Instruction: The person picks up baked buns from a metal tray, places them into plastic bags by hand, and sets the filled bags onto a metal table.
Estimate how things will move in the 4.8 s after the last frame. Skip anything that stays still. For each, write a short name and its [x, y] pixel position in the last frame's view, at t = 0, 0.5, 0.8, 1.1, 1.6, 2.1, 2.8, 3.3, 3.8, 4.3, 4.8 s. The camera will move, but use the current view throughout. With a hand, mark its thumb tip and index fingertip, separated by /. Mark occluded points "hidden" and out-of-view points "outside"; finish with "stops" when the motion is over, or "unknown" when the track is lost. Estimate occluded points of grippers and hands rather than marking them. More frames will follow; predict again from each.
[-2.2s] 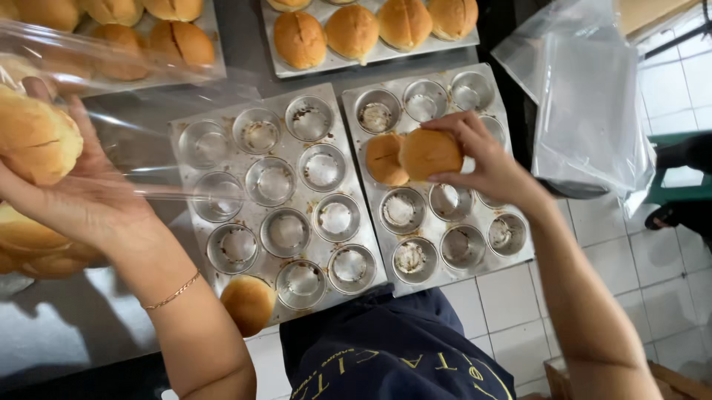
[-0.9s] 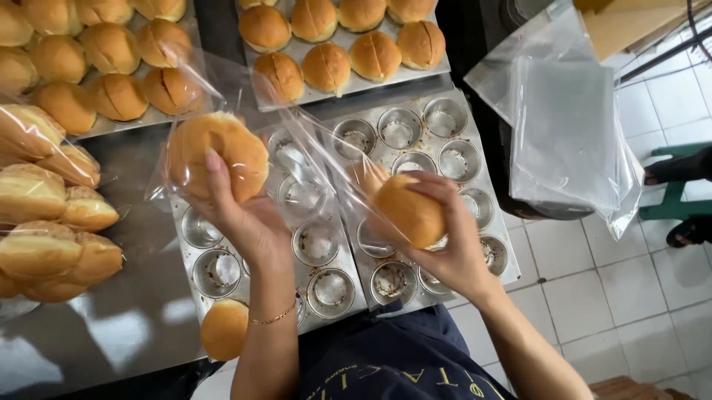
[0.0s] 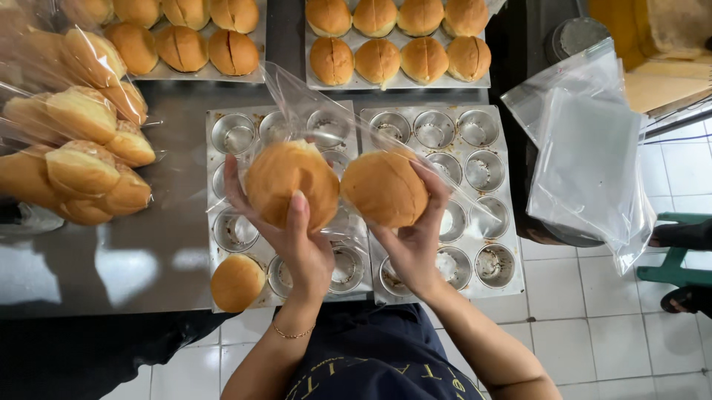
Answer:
clear plastic bag: [345, 178] [348, 189] [353, 185] [389, 178] [505, 219] [468, 216] [332, 188] [243, 110] [243, 111] [235, 115] [308, 116]
golden bun: [291, 187] [282, 204] [278, 197] [316, 190] [450, 233] [423, 232] [286, 195] [235, 140] [229, 143] [225, 150] [298, 157]
golden bun: [384, 189] [391, 193] [377, 189] [390, 168] [487, 207] [441, 181] [305, 146] [223, 105] [216, 108] [209, 109] [284, 113]
golden bun: [238, 282] [238, 282] [238, 282] [238, 282] [238, 282] [238, 282] [238, 282] [223, 290] [285, 270] [462, 193] [474, 193]
left hand: [292, 195]/[219, 174] [299, 240]/[296, 220] [293, 243]/[214, 160] [334, 272]/[302, 162] [476, 260]/[439, 120] [438, 240]/[397, 132] [272, 174]/[296, 103] [197, 128]/[231, 119] [195, 135]/[220, 113] [185, 141]/[217, 115] [269, 139]/[266, 119]
right hand: [368, 220]/[422, 172] [354, 243]/[438, 208] [396, 242]/[443, 179] [407, 240]/[430, 149] [486, 271]/[506, 181] [457, 228]/[462, 164] [380, 227]/[352, 176] [236, 330]/[203, 282] [282, 302]/[290, 252] [498, 226]/[455, 189] [448, 202]/[498, 182]

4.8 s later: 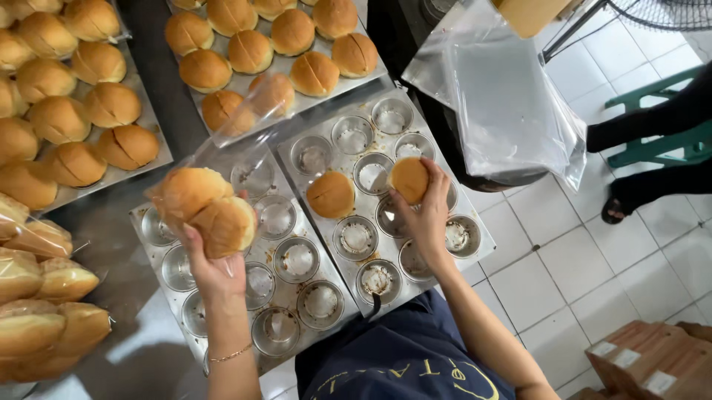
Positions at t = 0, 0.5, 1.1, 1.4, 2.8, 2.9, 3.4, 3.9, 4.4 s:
clear plastic bag: [217, 183] [234, 210] [235, 178] [213, 174] [94, 193] [92, 192] [105, 179] [241, 198] [335, 212]
golden bun: [225, 226] [220, 241] [185, 178] [169, 166] [52, 221] [46, 219] [66, 207] [163, 222] [235, 260]
golden bun: [191, 192] [201, 191] [210, 126] [199, 119] [50, 170] [46, 165] [56, 146] [169, 146] [238, 162]
golden bun: [411, 180] [348, 195] [273, 223] [245, 207] [132, 215] [128, 212] [163, 195] [271, 228] [346, 248]
golden bun: [330, 193] [330, 193] hidden hidden [336, 183] [340, 183] [352, 166] [365, 195] [426, 206]
left hand: [184, 227]/[178, 204] [197, 241]/[152, 173] [179, 203]/[199, 173] [176, 206]/[171, 187] [89, 219]/[71, 217] [87, 214]/[64, 220] [122, 200]/[82, 219] [249, 217]/[176, 225] [346, 290]/[288, 259]
right hand: [389, 200]/[425, 162] [369, 234]/[320, 159] [266, 253]/[274, 193] [238, 246]/[237, 182] [398, 175]/[328, 191] [397, 188]/[340, 203] [344, 197]/[372, 144] [362, 243]/[408, 166] [429, 275]/[470, 185]

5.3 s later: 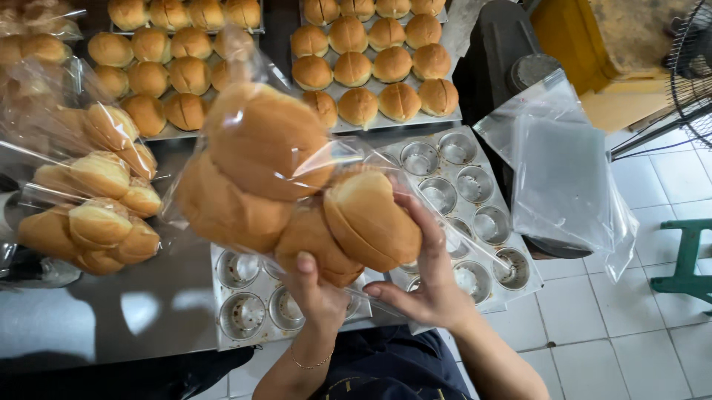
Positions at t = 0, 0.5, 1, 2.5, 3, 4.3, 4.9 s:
clear plastic bag: [306, 194] [354, 233] [376, 232] [89, 296] stops
golden bun: [228, 206] [291, 250] [326, 249] hidden hidden hidden hidden
golden bun: [267, 141] [310, 192] [339, 198] hidden hidden hidden hidden
golden bun: [315, 247] [366, 271] [391, 261] hidden hidden hidden hidden
golden bun: [373, 218] [385, 222] [403, 217] hidden hidden hidden hidden
empty metal muffin tray: [451, 228] [451, 228] [451, 228] [452, 225] [330, 231] [283, 249] [293, 245]
empty metal muffin tray: [287, 267] [287, 267] [287, 267] [287, 267] [252, 234] [282, 257] [298, 256]
left hand: [309, 264]/[288, 219] [259, 192]/[349, 185] [284, 218]/[341, 187] [184, 288]/[174, 271] [215, 265]/[226, 249] [203, 258]/[194, 246] [205, 253]/[202, 243]
right hand: [373, 297]/[413, 211] [396, 267]/[396, 187] [410, 244]/[426, 192] [394, 319]/[411, 281] [261, 346]/[276, 308] [295, 180]/[293, 159] [243, 89]/[239, 98]

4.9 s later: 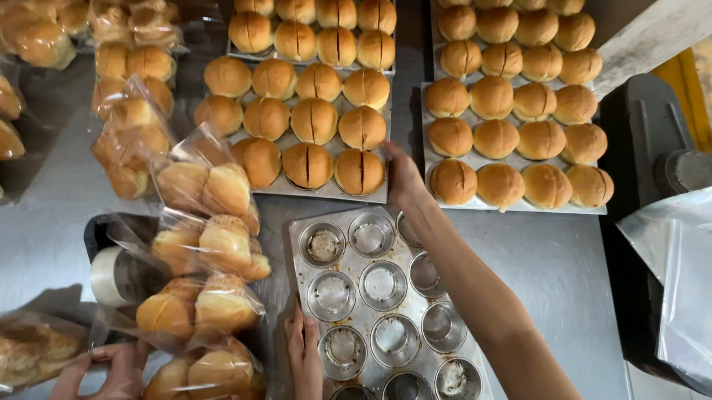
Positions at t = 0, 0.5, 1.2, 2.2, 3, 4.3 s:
empty metal muffin tray: [387, 311] [386, 330] hidden hidden hidden hidden
empty metal muffin tray: [382, 316] [378, 333] hidden hidden hidden hidden
metal tray of buns: [295, 124] [309, 142] [386, 308] [392, 323] [380, 317] [392, 283]
metal tray of buns: [515, 142] [515, 142] [515, 142] [515, 142] [515, 142] [555, 249]
left hand: [310, 325]/[297, 304] [292, 339]/[301, 318] [307, 366]/[313, 322] [315, 346]/[305, 314] [305, 357]/[300, 331] [349, 278]/[343, 263]
right hand: [382, 146]/[366, 149] [406, 154]/[413, 143] outside [496, 316]/[483, 297] [481, 311]/[476, 304] [668, 313]/[655, 285]

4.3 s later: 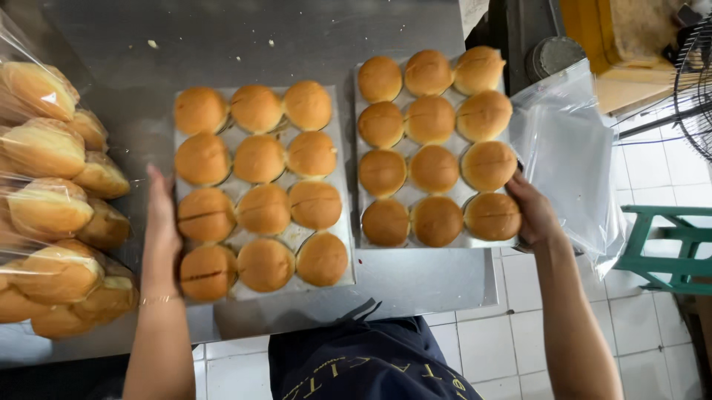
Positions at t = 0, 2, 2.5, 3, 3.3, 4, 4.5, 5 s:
metal tray of buns: [263, 189] [281, 170] stops
clear plastic bag: hidden hidden [587, 176] [587, 176] [587, 181] [533, 250] [282, 262] [146, 275]
golden bun: [323, 259] [331, 244] stops
left hand: [151, 155]/[189, 164] [51, 170]/[81, 176] [445, 311]/[470, 303] [550, 240]/[565, 232] [572, 233]/[587, 233] [529, 231]/[526, 225] [284, 313]/[252, 295] [128, 301]/[162, 295]
right hand: [508, 182]/[505, 163] [268, 153]/[258, 153] [558, 242]/[564, 217] [577, 247]/[614, 213] [580, 249]/[617, 214] [580, 280]/[573, 260] [352, 257]/[343, 247] [163, 277]/[209, 195]

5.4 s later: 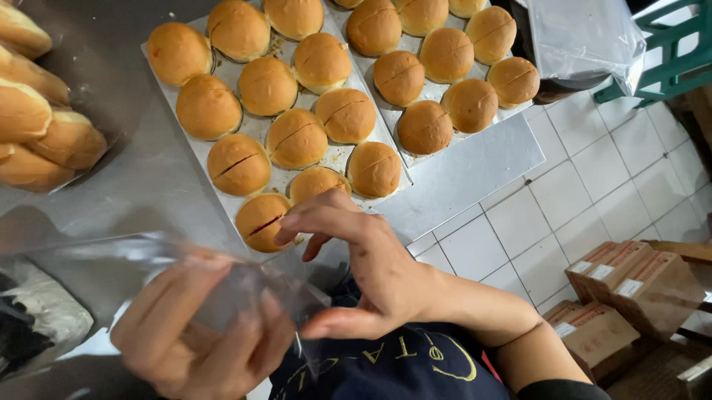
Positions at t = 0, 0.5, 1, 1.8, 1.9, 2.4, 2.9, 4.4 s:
clear plastic bag: [189, 283] [231, 198] [267, 151] [340, 182] [233, 199] [158, 191] [228, 165] [415, 114]
golden bun: [374, 170] [374, 170] [374, 170] [374, 170] [374, 170] [373, 183] [394, 152] [373, 109]
left hand: [261, 297]/[260, 309] [319, 167]/[316, 174] [408, 161]/[397, 150] [239, 216]/[265, 196] [89, 264]/[117, 231] [40, 318]/[52, 272] [89, 236]/[122, 169] [247, 213]/[237, 143]
right hand: [315, 299]/[296, 241] [335, 177]/[320, 159] [355, 138]/[329, 144] [346, 227]/[302, 208] [395, 184]/[357, 184] [375, 212]/[377, 161] [412, 192]/[414, 117] [367, 150]/[409, 44]

